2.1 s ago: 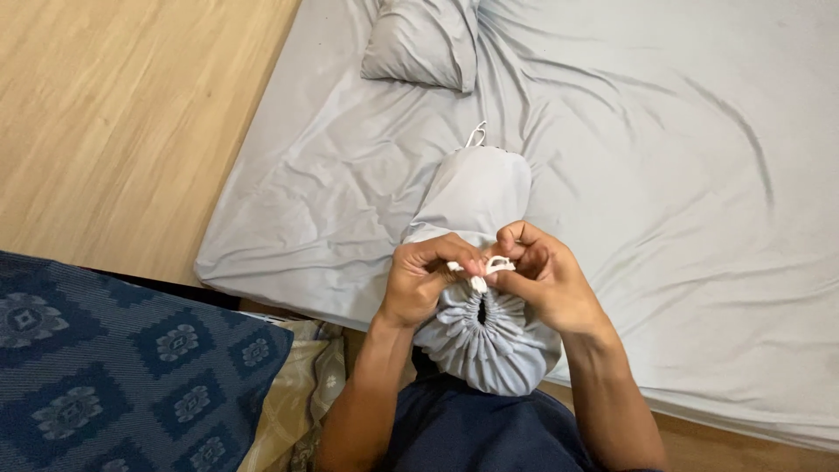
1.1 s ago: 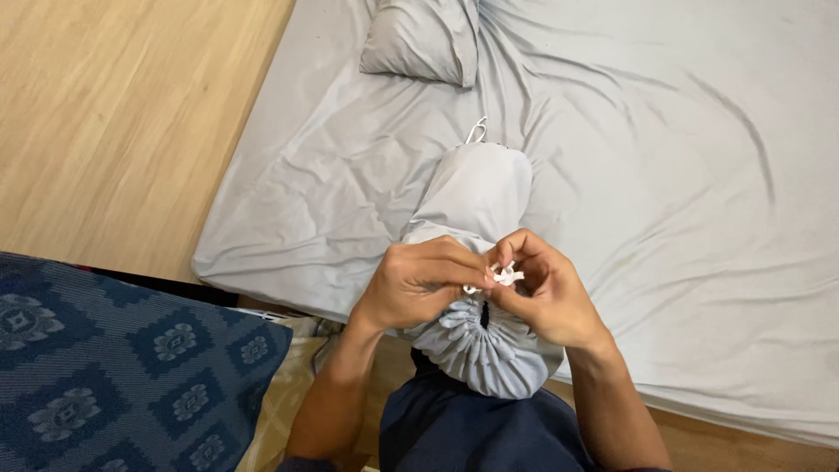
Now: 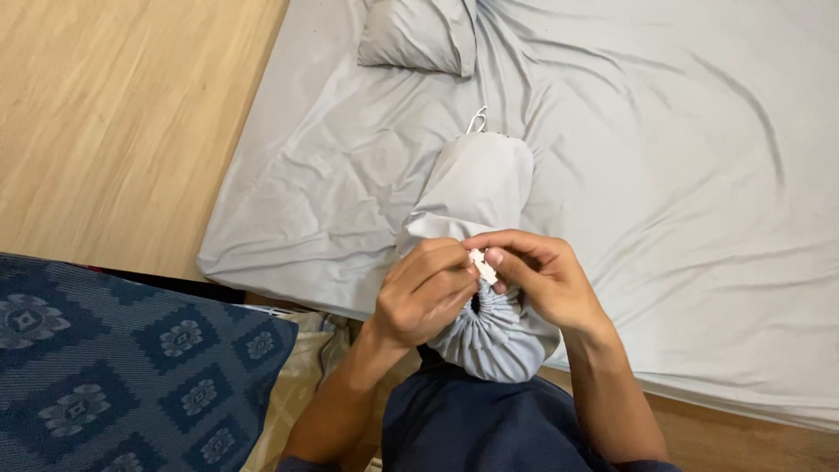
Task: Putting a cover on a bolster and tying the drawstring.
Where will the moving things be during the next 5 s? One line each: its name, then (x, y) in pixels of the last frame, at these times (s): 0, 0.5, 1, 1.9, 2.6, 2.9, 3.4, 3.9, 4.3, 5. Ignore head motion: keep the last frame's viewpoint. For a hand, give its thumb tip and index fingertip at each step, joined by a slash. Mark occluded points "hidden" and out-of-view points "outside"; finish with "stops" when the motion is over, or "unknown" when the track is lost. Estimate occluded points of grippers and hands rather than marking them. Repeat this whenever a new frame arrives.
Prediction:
bolster in light grey drawstring cover: (477, 229) (471, 233) (476, 239) (480, 245) (480, 263) (478, 266) (466, 273) (450, 241) (435, 228) (391, 220)
left hand: (478, 270)/(467, 272) (467, 267)/(450, 271) (451, 272)/(433, 271) (481, 264)/(473, 242) (480, 284)/(469, 265) (471, 282)/(461, 270) (435, 303)/(426, 304) (357, 286)/(330, 271) (298, 250)/(296, 243) (323, 190)/(316, 176)
right hand: (492, 253)/(470, 242) (473, 267)/(461, 247) (518, 229)/(518, 223) (520, 234)/(519, 226) (494, 276)/(494, 270) (500, 268)/(498, 263) (466, 295)/(472, 298) (403, 249)/(410, 247) (362, 213)/(365, 211) (354, 177)/(356, 170)

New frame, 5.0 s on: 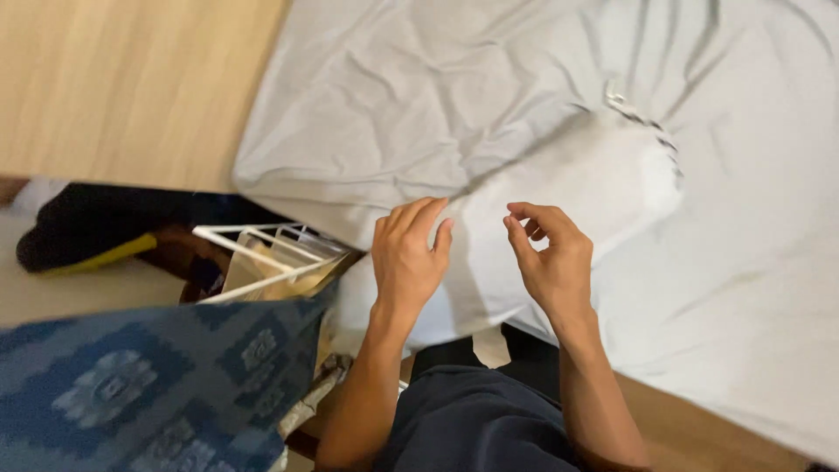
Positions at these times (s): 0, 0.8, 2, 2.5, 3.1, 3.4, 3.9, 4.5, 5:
bolster in light grey drawstring cover: (505, 229) (505, 229) hidden hidden outside outside outside outside hidden
left hand: (450, 223)/(444, 200) (539, 193)/(532, 171) outside unknown
right hand: (508, 217)/(512, 205) (600, 202)/(619, 187) unknown

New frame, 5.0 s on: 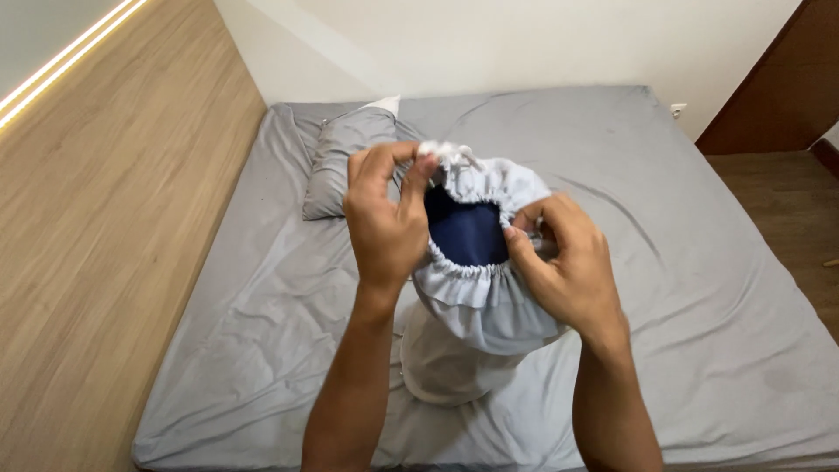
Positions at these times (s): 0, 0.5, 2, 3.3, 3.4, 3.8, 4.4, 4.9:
bolster in light grey drawstring cover: (478, 299) (494, 295) (510, 277) (504, 274) (503, 275) (497, 283) (503, 286) (508, 296)
left hand: (436, 157)/(425, 155) (481, 79)/(471, 69) outside (477, 79)/(429, 77) (478, 131)/(438, 149) (465, 167)/(433, 129) (503, 172)/(495, 137) (490, 237)/(483, 219)
right hand: (514, 230)/(526, 227) (469, 129)/(474, 98) (471, 71)/(482, 27) (497, 139)/(487, 133) (492, 142)/(486, 137) (491, 153)/(484, 151) (499, 150)/(491, 138) (515, 149)/(510, 142)

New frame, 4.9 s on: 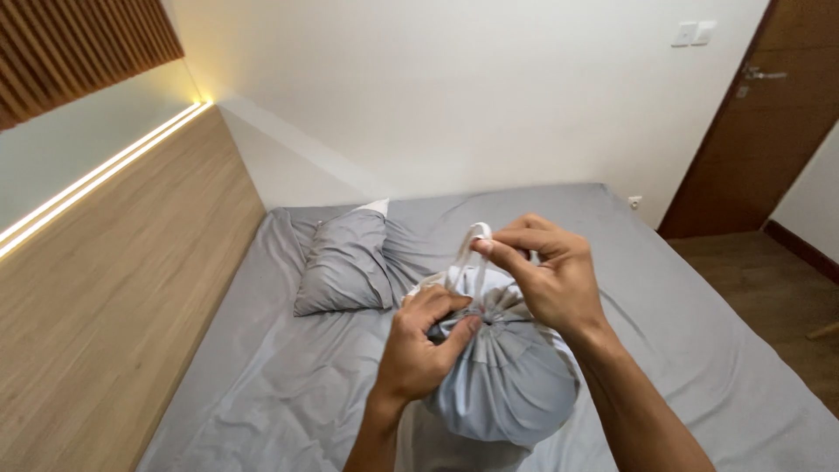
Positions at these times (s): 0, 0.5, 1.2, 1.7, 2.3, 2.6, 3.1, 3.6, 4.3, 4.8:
bolster in light grey drawstring cover: (496, 380) (502, 401) (480, 412) (466, 421) (453, 390) (461, 387) (467, 397) (477, 425) (477, 436) (490, 452)
left hand: (475, 323)/(467, 306) (482, 331)/(475, 322) (456, 314)/(455, 319) (462, 282)/(457, 282) (418, 261)/(422, 269) (418, 265)/(420, 268) (423, 271)/(429, 262) (440, 294)/(446, 281) (450, 299)/(457, 282) (464, 316)/(464, 311)
right hand: (490, 245)/(485, 239) (472, 259)/(467, 249) (464, 334)/(464, 330) (469, 297)/(469, 287) (451, 261)/(452, 265) (467, 260)/(463, 256) (470, 272)/(461, 252) (477, 301)/(475, 274) (475, 306)/(472, 289) (486, 324)/(483, 307)

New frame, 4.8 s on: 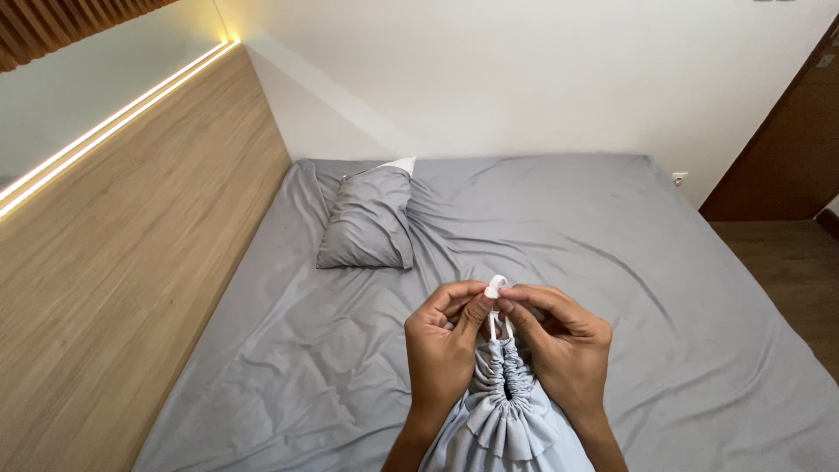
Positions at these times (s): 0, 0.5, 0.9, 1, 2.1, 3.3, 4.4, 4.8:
bolster in light grey drawstring cover: (505, 430) (502, 438) (495, 436) (490, 437) (499, 418) (502, 395) (504, 416) (512, 429)
left hand: (488, 294)/(488, 288) (485, 309)/(493, 300) (483, 320)/(492, 322) (485, 326)/(492, 327) (424, 316)/(421, 314) (386, 294)/(399, 294) (479, 316)/(468, 308) (486, 343)/(473, 336)
right hand: (511, 304)/(509, 286) (498, 324)/(513, 305) (514, 317)/(522, 304) (520, 314)/(526, 299) (567, 283)/(559, 286) (611, 265)/(589, 275) (541, 329)/(509, 303) (522, 331)/(523, 324)

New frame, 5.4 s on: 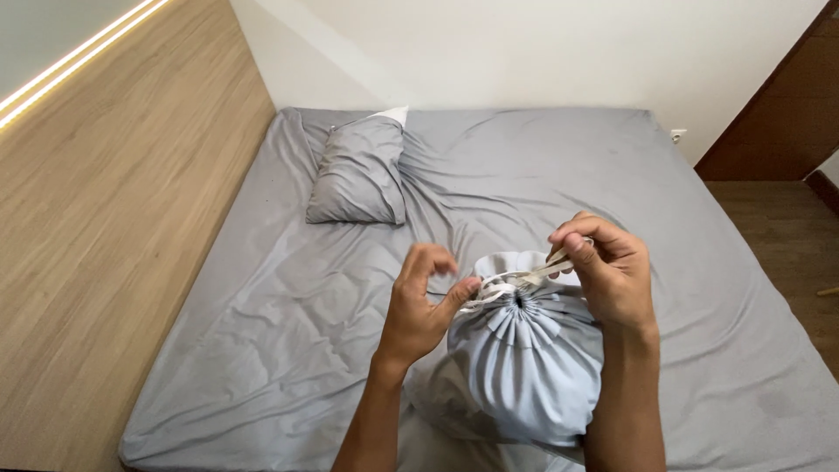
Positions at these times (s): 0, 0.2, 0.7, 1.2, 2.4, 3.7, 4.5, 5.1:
bolster in light grey drawstring cover: (514, 374) (512, 369) (515, 362) (527, 347) (527, 353) (530, 350) (551, 354) (552, 356)
left hand: (479, 284)/(456, 267) (488, 310)/(477, 291) (446, 274)/(442, 282) (414, 254)/(424, 278) (382, 261)/(384, 284) (373, 263)/(360, 288) (467, 291)/(467, 270) (494, 315)/(493, 293)
right hand: (560, 241)/(550, 244) (576, 242)/(558, 242) (605, 251)/(590, 245) (626, 253)/(613, 232) (673, 253)/(665, 290) (656, 264)/(694, 290) (594, 281)/(604, 271) (564, 304)/(576, 297)

